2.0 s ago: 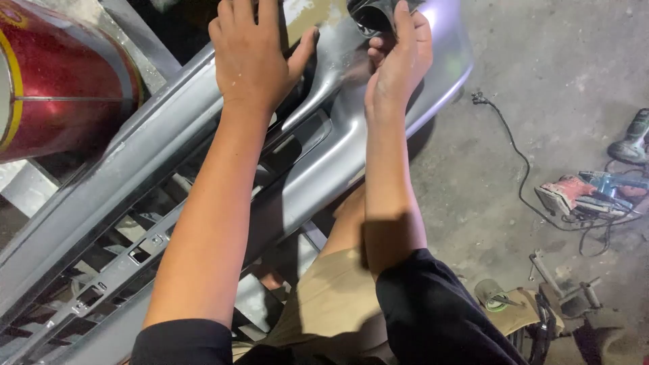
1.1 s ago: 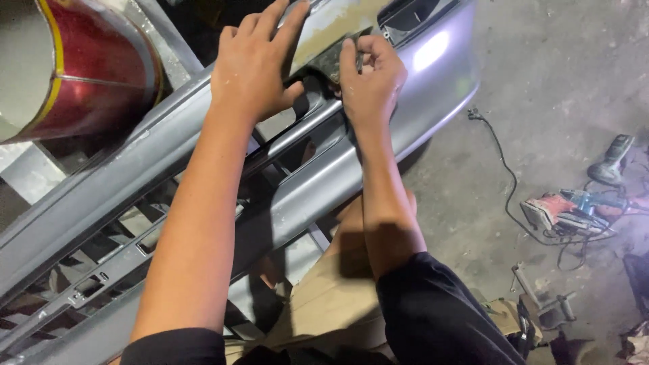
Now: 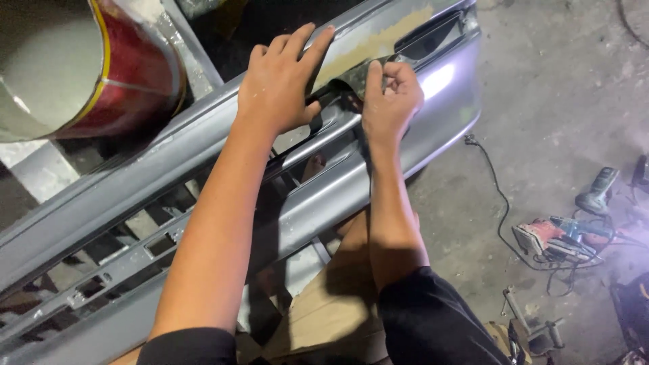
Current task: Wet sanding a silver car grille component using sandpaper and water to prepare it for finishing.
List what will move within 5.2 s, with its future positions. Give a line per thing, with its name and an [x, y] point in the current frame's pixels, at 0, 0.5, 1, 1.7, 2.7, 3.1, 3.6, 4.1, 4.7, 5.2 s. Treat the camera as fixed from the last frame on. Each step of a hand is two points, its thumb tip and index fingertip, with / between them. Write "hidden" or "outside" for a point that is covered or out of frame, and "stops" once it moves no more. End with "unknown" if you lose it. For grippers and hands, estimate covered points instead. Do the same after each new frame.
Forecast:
dark sandpaper sheet: [362, 77] [392, 68] [426, 68] [418, 70] [382, 80] [389, 83] [392, 110] [364, 116] [362, 93] [362, 96]
left hand: [307, 102]/[325, 26] [308, 103]/[327, 29] [330, 85]/[323, 36] [354, 64]/[311, 29] [345, 87]/[337, 22] [359, 87]/[336, 24] [340, 89]/[346, 35] [354, 93]/[347, 85] [344, 86]/[338, 89] [339, 85]/[333, 94]
right hand: [375, 66]/[373, 76] [405, 58]/[402, 67] [442, 66]/[431, 66] [437, 65]/[426, 67] [379, 96]/[408, 61] [394, 95]/[395, 81] [396, 103]/[393, 93] [382, 117]/[364, 112] [368, 81]/[374, 69] [350, 119]/[352, 83]

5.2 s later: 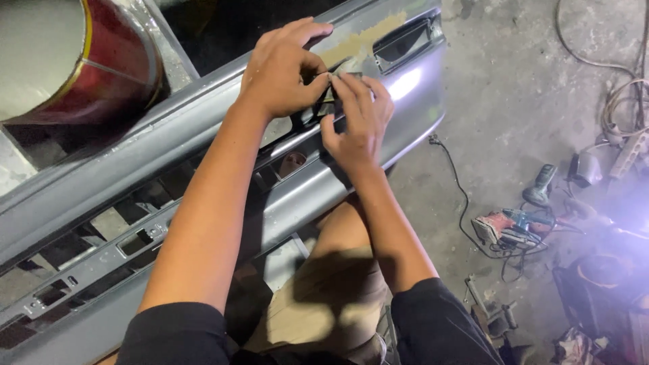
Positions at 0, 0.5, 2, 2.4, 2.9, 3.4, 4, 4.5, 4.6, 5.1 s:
dark sandpaper sheet: [343, 91] [349, 75] [346, 65] [431, 52] [361, 67] [355, 67] [362, 68] [357, 71] [356, 71] [363, 71]
left hand: [320, 80]/[313, 88] [330, 64]/[331, 64] [329, 60]/[329, 45] [328, 61]/[328, 44] [331, 63]/[331, 51] [331, 64]/[331, 53] [330, 65]/[327, 54] [328, 65]/[326, 52] stops
right hand: [331, 113]/[334, 77] [344, 88]/[336, 73] [335, 85]/[330, 73] [429, 68]/[435, 35] [356, 70]/[366, 78] [345, 70]/[376, 61] [352, 61]/[369, 59] [344, 65]/[362, 60] [343, 64]/[355, 68] [355, 63]/[361, 65]

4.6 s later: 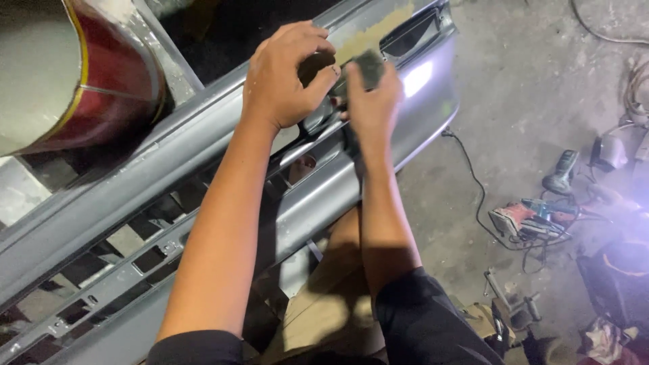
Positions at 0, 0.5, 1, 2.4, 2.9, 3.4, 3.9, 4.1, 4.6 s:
dark sandpaper sheet: [363, 72] [370, 72] [400, 79] [383, 75] [371, 68] [371, 77] [391, 59] [376, 71] [399, 65]
left hand: [332, 73]/[331, 57] [330, 74]/[330, 60] [326, 79]/[320, 20] [321, 87]/[322, 30] [324, 84]/[323, 25] [318, 93]/[329, 21] [319, 94]/[330, 20] [318, 94]/[330, 20] [326, 76]/[318, 29]
right hand: [349, 66]/[362, 68] [360, 64]/[367, 66] [400, 66]/[400, 68] [373, 72]/[382, 63] [369, 68]/[376, 64] [364, 70]/[367, 67] [375, 60]/[381, 59] [372, 63]/[380, 62] [397, 56]/[397, 62]

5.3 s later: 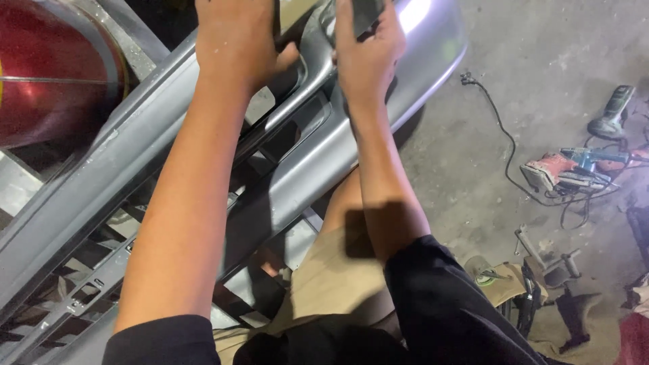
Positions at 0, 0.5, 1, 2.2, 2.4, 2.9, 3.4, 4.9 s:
dark sandpaper sheet: [360, 14] [332, 25] [330, 27] [379, 13] [379, 14] [379, 12] [379, 13] [318, 27]
left hand: [288, 40]/outside [275, 18]/[275, 2] [285, 12]/outside [295, 48]/outside [292, 40]/outside [298, 33]/outside [325, 9]/outside [272, 60]/outside
right hand: [338, 8]/outside [318, 26]/[326, 25] [317, 30]/[337, 19] outside outside/[378, 1] outside/[378, 3] [382, 0]/[377, 3] [316, 24]/[319, 5]

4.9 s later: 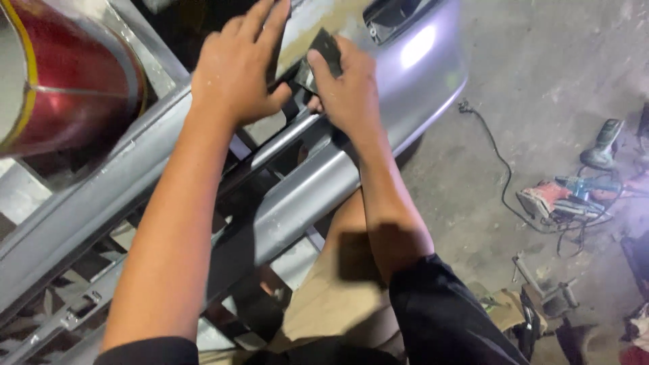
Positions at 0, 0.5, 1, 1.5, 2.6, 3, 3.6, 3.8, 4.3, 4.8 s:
dark sandpaper sheet: [320, 57] [319, 65] [318, 63] [305, 69] [321, 67] [335, 53] [312, 73] [393, 43] [388, 42] [386, 43]
left hand: [277, 86]/[281, 3] [280, 91]/[286, 2] [285, 104]/[285, 5] [257, 52]/outside [265, 58]/outside [269, 57]/outside [269, 59]/outside [291, 83]/[274, 5] [300, 61]/[263, 5] [311, 51]/[268, 9]
right hand: [319, 55]/[321, 37] [322, 53]/[328, 41] [320, 61]/[326, 48] [307, 66]/[311, 54] [309, 74]/[316, 59] [323, 63]/[331, 40] [313, 67]/[318, 47] [380, 34]/[378, 33] [389, 33]/[386, 38] [386, 32]/[383, 38]

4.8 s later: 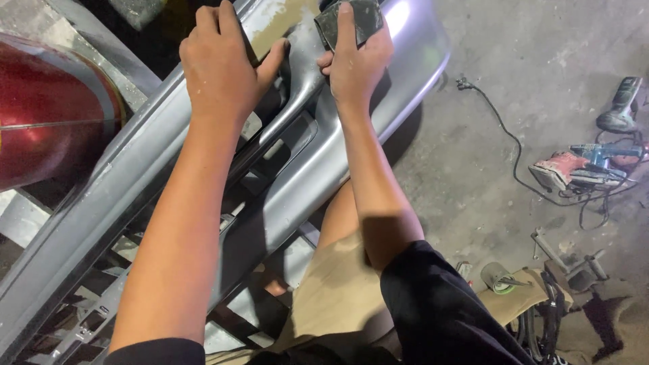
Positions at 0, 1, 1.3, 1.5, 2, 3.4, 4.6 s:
dark sandpaper sheet: [349, 23] [349, 26] [347, 27] [347, 29] [345, 30] [369, 25] [296, 41]
left hand: [279, 41]/[226, 4] [274, 49]/[232, 7] [275, 49]/[234, 13] [270, 54]/[237, 12] [270, 55]/[236, 21] [201, 29]/[202, 18] [197, 82]/[172, 67]
right hand: [346, 12]/[347, 18] [344, 10]/[344, 15] [342, 9]/[344, 14] [341, 12]/[343, 14] [339, 15]/[343, 16] [371, 30]/[392, 6] [291, 38]/[295, 39]

